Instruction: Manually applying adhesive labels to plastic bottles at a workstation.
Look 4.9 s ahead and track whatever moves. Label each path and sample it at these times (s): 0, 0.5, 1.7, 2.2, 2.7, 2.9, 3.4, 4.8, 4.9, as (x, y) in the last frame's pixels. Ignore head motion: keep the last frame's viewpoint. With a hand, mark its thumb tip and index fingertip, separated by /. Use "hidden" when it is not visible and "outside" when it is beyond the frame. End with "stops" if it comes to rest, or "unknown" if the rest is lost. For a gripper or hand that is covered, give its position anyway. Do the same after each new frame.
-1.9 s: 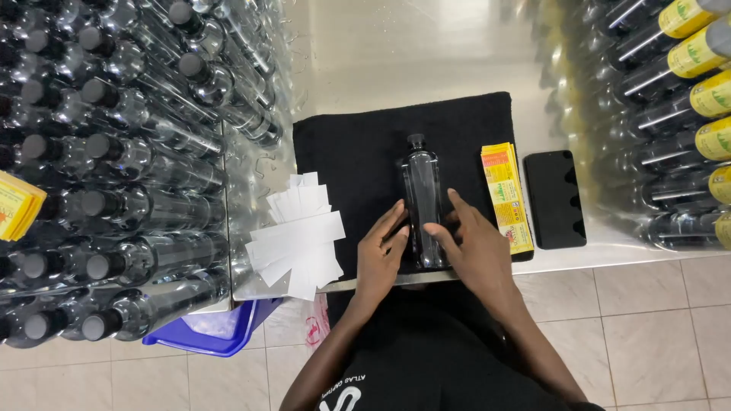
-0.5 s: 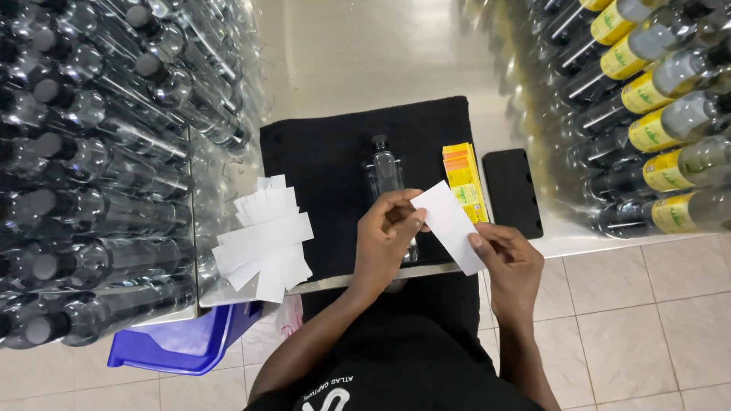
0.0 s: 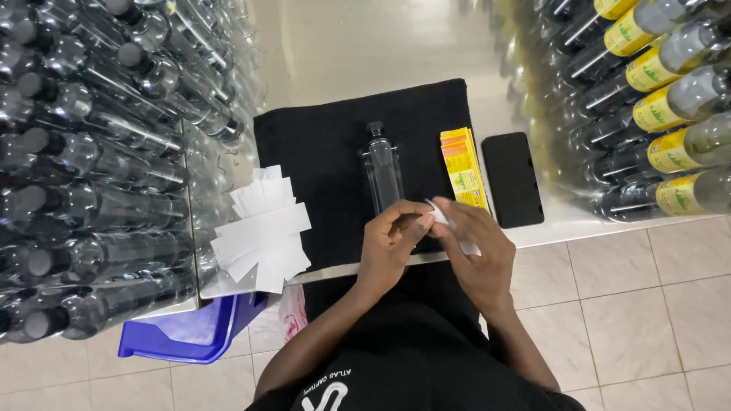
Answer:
yellow adhesive label: (452, 226) (441, 218) (472, 236) (417, 249) (457, 208) (481, 194) (383, 230) (398, 199) (393, 193)
white backing paper strip: (452, 226) (455, 222) (467, 241) (421, 256) (273, 216) (276, 222) (265, 224) stops
left hand: (430, 217)/(431, 207) (412, 217)/(415, 212) (451, 300)/(467, 234) (399, 243)/(424, 238) (203, 224)/(207, 213) (231, 221)/(216, 208) (346, 221)/(349, 212) (365, 197)/(359, 206) (360, 190)/(355, 191)
right hand: (431, 225)/(439, 207) (495, 229)/(497, 241) (475, 262)/(469, 255) (423, 264)/(421, 256) (505, 222)/(508, 212) (516, 223)/(519, 217) (437, 266)/(407, 274) (417, 182)/(420, 185) (410, 177)/(412, 176)

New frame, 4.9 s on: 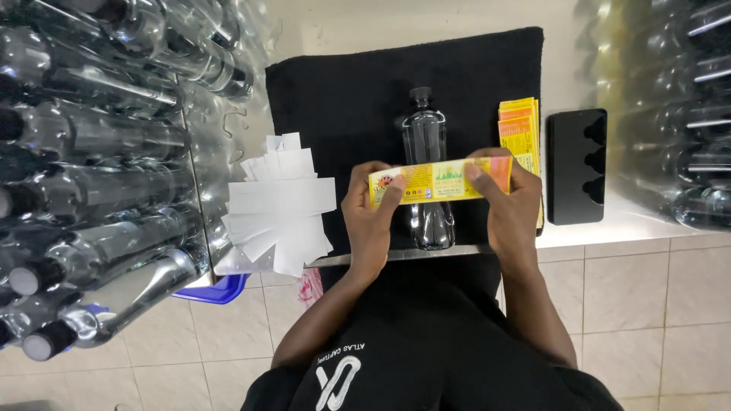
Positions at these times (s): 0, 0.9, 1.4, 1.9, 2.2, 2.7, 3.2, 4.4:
clear plastic bottle with black cap: (427, 160) (427, 160) (427, 160) (427, 160) (427, 160) (427, 160) (427, 160) (507, 218)
yellow adhesive label: (440, 182) (435, 162) (435, 162) (435, 162) (435, 163) (435, 162) (435, 161) (501, 229)
left hand: (404, 183)/(395, 178) (400, 163)/(395, 140) (399, 163)/(395, 140) (400, 164)/(395, 141) (400, 163)/(397, 140) (400, 163)/(396, 140) (411, 160)/(405, 165) (411, 281)/(365, 227)
right hand: (467, 168)/(468, 164) (466, 149)/(465, 147) (467, 150)/(467, 150) (467, 150)/(465, 151) (467, 151)/(466, 150) (468, 150)/(467, 152) (448, 155)/(458, 162) (481, 281)/(462, 222)

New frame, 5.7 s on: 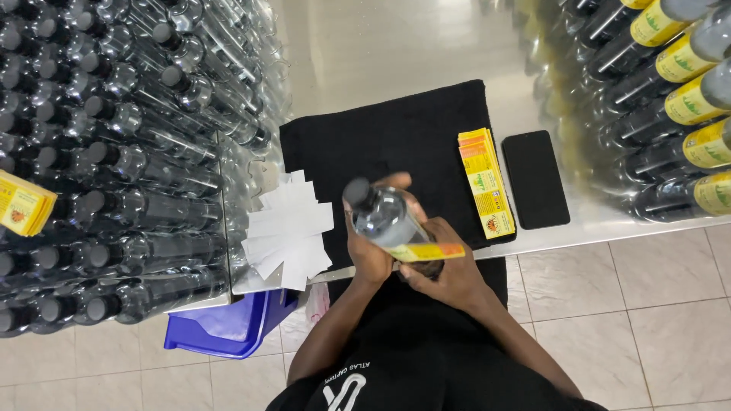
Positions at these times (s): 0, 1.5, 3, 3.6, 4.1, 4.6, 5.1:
clear plastic bottle with black cap: (395, 228) (409, 220) (423, 206) (524, 33) outside outside hidden
yellow adhesive label: (413, 247) (414, 226) (427, 222) (514, 44) outside hidden hidden
left hand: (347, 206)/(403, 178) (441, 239)/(418, 186) (459, 250)/(429, 201) (419, 230)/(385, 186) (398, 234)/(383, 221) (389, 228)/(376, 214) (387, 230)/(373, 217)
right hand: (398, 267)/(416, 230) (407, 273)/(428, 234) (419, 254)/(455, 216) (481, 85)/(516, 59) outside outside outside

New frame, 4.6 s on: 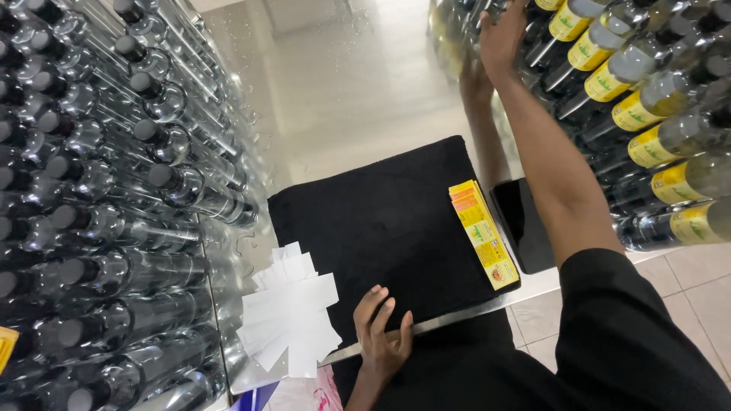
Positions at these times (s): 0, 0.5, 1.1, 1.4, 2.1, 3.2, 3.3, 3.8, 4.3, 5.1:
clear plastic bottle with black cap: (207, 196) (204, 194) (200, 191) (219, 203) (419, 278) (415, 267) (414, 267) (418, 273) stops
left hand: (406, 312)/(392, 302) (405, 317)/(391, 307) (400, 372)/(394, 369) (391, 406)/(389, 405) (400, 327)/(388, 291) (409, 293)/(398, 263) (409, 294)/(397, 264) (410, 299)/(400, 270) (409, 295)/(397, 266) (411, 292)/(400, 263)
right hand: (482, 11)/outside (480, 23)/(505, 14) (208, 237)/(223, 187) (213, 242)/(224, 203) (412, 292)/(407, 263) (412, 274)/(414, 246) (413, 275)/(415, 247) (416, 284)/(421, 253) (410, 279)/(424, 252) (419, 276)/(426, 242)

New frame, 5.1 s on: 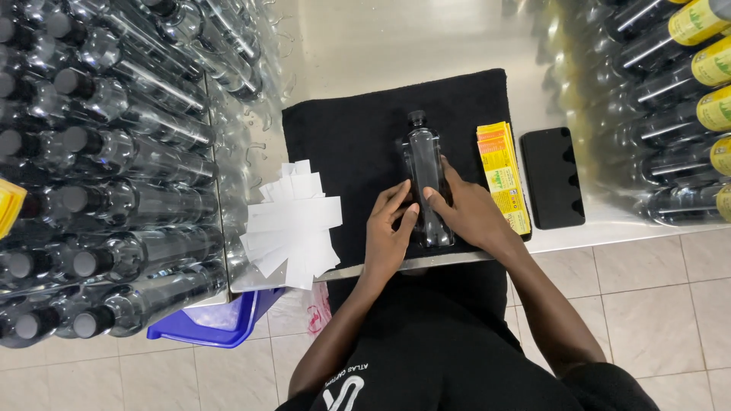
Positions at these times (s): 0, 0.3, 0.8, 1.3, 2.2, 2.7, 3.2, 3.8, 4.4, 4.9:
yellow adhesive label: (503, 179) (503, 179) (503, 179) (503, 179) (503, 179) (501, 170) (493, 231) (505, 232) (441, 215) (479, 241)
white backing paper strip: hidden hidden hidden hidden hidden hidden (488, 228) (498, 228) (456, 228) (469, 253)
left hand: (414, 207)/(408, 177) (417, 208)/(413, 179) (417, 209)/(414, 180) (418, 210)/(413, 182) (417, 210)/(411, 181) (415, 206)/(408, 181) (457, 202)/(455, 175) (480, 218)/(475, 202) (409, 193)/(399, 171) (476, 238)/(463, 200)
right hand: (425, 190)/(438, 162) (433, 194)/(444, 169) (432, 190)/(439, 167) (431, 194)/(441, 169) (443, 193)/(451, 171) (493, 189)/(502, 184) (503, 226)/(507, 209) (477, 228)/(490, 212) (500, 270)/(508, 257) (504, 232)/(500, 224)

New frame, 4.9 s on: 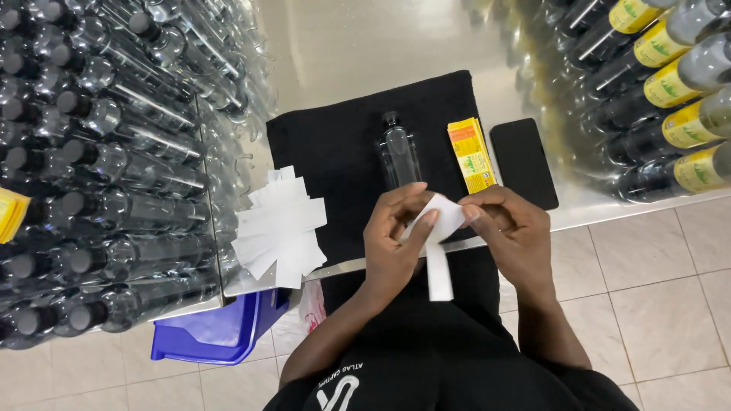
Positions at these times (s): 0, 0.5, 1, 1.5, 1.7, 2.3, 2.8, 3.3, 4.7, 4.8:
yellow adhesive label: (440, 217) (451, 196) (441, 217) (450, 222) (468, 189) (399, 220) (383, 195) (377, 192) (392, 195) (394, 198)
white backing paper strip: (439, 234) (450, 212) (418, 235) (280, 205) (274, 212) stops
left hand: (437, 215)/(423, 182) (462, 259)/(452, 206) (397, 227)/(427, 216) (230, 212)/(245, 207) (238, 210)/(207, 197) (386, 218)/(385, 208) (373, 200)/(373, 200) (367, 199)/(368, 197) (381, 199)/(384, 195) (382, 201)/(387, 195)
right hand: (467, 211)/(464, 204) (462, 227)/(458, 225) (430, 234)/(422, 231) (509, 213)/(501, 218) (508, 209)/(504, 199) (459, 288)/(438, 242) (431, 260)/(451, 243) (454, 252)/(460, 242) (444, 263)/(461, 236) (446, 268)/(463, 239)

